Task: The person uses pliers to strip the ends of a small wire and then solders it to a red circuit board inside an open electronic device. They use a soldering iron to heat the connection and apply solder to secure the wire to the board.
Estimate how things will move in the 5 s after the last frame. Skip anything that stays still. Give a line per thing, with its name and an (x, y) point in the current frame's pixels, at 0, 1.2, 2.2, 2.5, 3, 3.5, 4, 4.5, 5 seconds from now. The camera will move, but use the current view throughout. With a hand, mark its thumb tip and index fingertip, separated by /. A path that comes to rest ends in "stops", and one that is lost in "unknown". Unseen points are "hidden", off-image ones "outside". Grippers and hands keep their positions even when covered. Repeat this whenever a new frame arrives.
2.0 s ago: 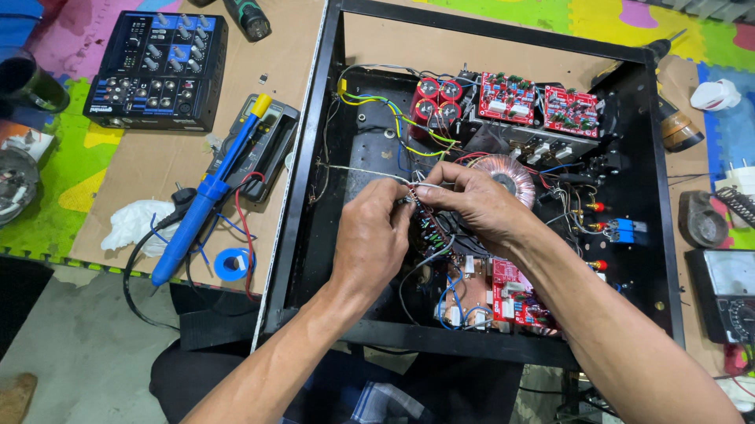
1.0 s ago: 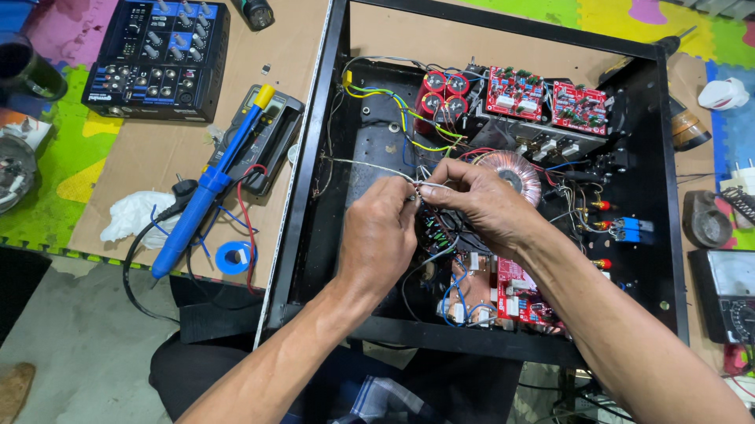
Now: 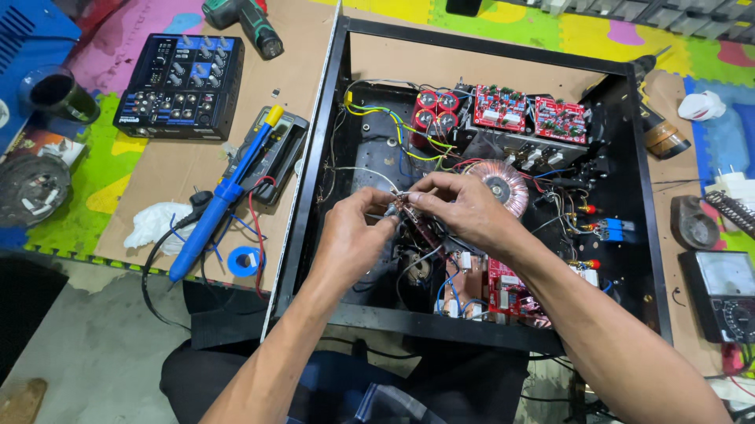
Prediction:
left hand: (394, 219)/(395, 199) (407, 191)/(401, 204) (406, 211)/(406, 194) (392, 219)/(403, 189) (376, 201)/(389, 189) (380, 195)/(389, 188) (391, 202)/(397, 194) (396, 195)/(400, 187) (391, 194)/(398, 190)
right hand: (410, 197)/(406, 196) (407, 239)/(401, 202) (432, 190)/(422, 173) (418, 194)/(411, 185) (415, 194)/(410, 190) (416, 193)/(411, 188) stops

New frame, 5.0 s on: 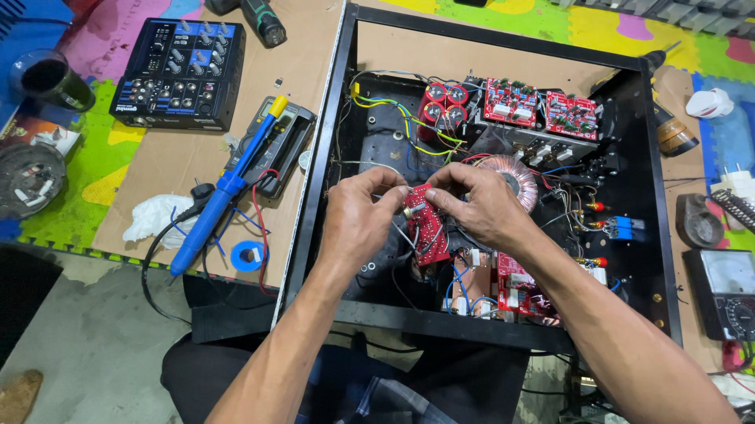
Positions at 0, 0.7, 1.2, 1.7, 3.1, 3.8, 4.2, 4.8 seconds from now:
blue solder spool: (249, 256) (249, 256) (249, 256) (248, 253) (226, 234) stops
left hand: (401, 191)/(408, 186) (410, 200)/(405, 188) (359, 200)/(341, 167) (258, 274)/(253, 237) (225, 360)/(252, 376) (189, 340)/(214, 343) (249, 337)/(254, 307) (403, 180)/(414, 176)
right hand: (430, 191)/(426, 187) (429, 189)/(425, 182) (427, 191)/(424, 182) (428, 195)/(430, 193) (435, 188)/(430, 172) (477, 388)/(460, 377) (416, 301)/(417, 287) (422, 179)/(419, 186)

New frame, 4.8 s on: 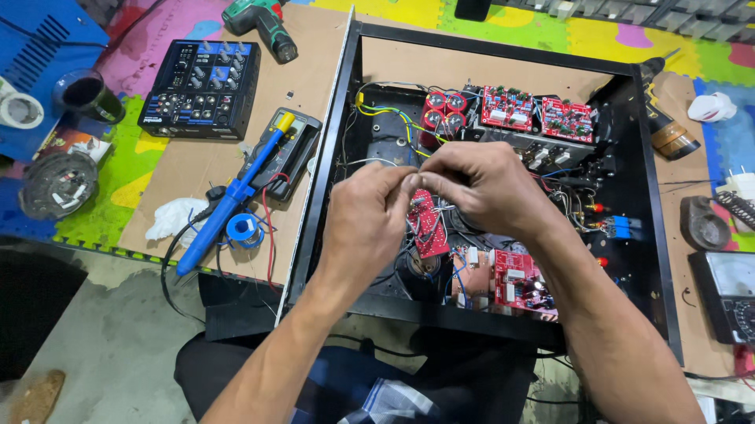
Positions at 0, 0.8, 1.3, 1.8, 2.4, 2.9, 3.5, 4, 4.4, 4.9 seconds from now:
small red circuit board: (427, 226) (422, 222) (419, 219) (415, 217) (413, 217) (408, 216) (408, 223) (407, 225) (405, 223) (405, 219)
left hand: (403, 176)/(414, 173) (386, 195)/(388, 199) (401, 190)/(406, 188) (390, 187)/(393, 187) (386, 182)/(390, 185) stops
right hand: (421, 176)/(418, 182) (423, 189)/(418, 185) (425, 187)/(421, 182) (424, 185)/(419, 182) (424, 192)/(418, 183) (414, 194)/(418, 186) (405, 191)/(408, 186) (401, 187)/(408, 187) stops

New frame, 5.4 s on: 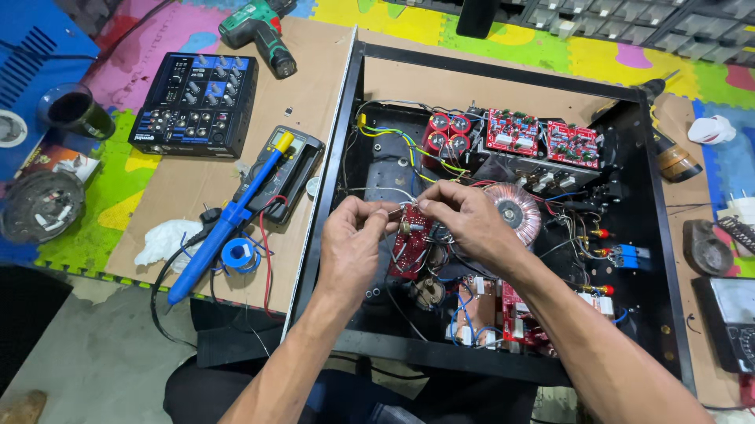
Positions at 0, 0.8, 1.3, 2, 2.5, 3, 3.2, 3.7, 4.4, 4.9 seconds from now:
small red circuit board: (409, 243) (424, 247) stops
orange soldering iron: hidden outside (720, 280) (571, 282) (526, 260) stops
right hand: (418, 206)/(413, 210) outside unknown

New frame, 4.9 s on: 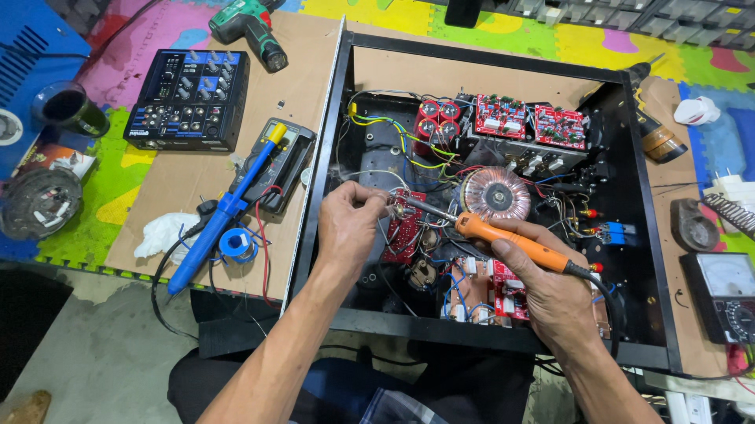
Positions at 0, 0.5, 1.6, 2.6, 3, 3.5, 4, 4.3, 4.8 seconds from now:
orange soldering iron: (499, 237) (497, 237) (408, 165) (509, 243) (502, 243) (500, 242) stops
right hand: (495, 242)/(494, 225) (494, 243)/(492, 226) (400, 189)/(389, 159) (502, 245)/(493, 227) (492, 245)/(485, 226) (491, 246)/(484, 226) (488, 248)/(481, 228) (490, 251)/(481, 226) (495, 250)/(484, 223)

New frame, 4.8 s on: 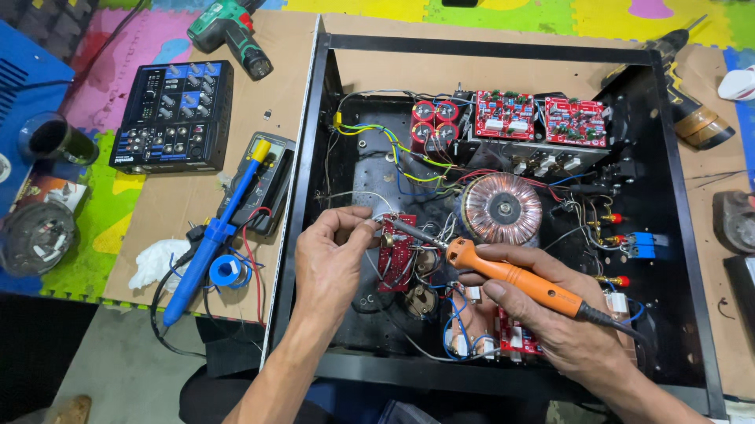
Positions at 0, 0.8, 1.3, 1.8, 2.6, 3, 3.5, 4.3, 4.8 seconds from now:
orange soldering iron: (495, 271) (493, 279) (492, 281) (493, 282) (411, 185) (408, 183) (413, 187) stops
left hand: (371, 223)/(375, 229) (369, 222)/(373, 228) (370, 223)/(373, 228) (369, 223)/(372, 229) (368, 227)/(372, 226) (353, 223)/(358, 225) (347, 235)/(350, 230) (351, 239)/(353, 239) (363, 239)/(366, 241)
right hand: (490, 288)/(480, 252) (487, 293)/(478, 257) (488, 293)/(479, 257) (488, 290)/(478, 257) (399, 219)/(393, 173) (398, 224)/(391, 181) (401, 222)/(396, 183) (407, 222)/(398, 181) (410, 223)/(404, 182)

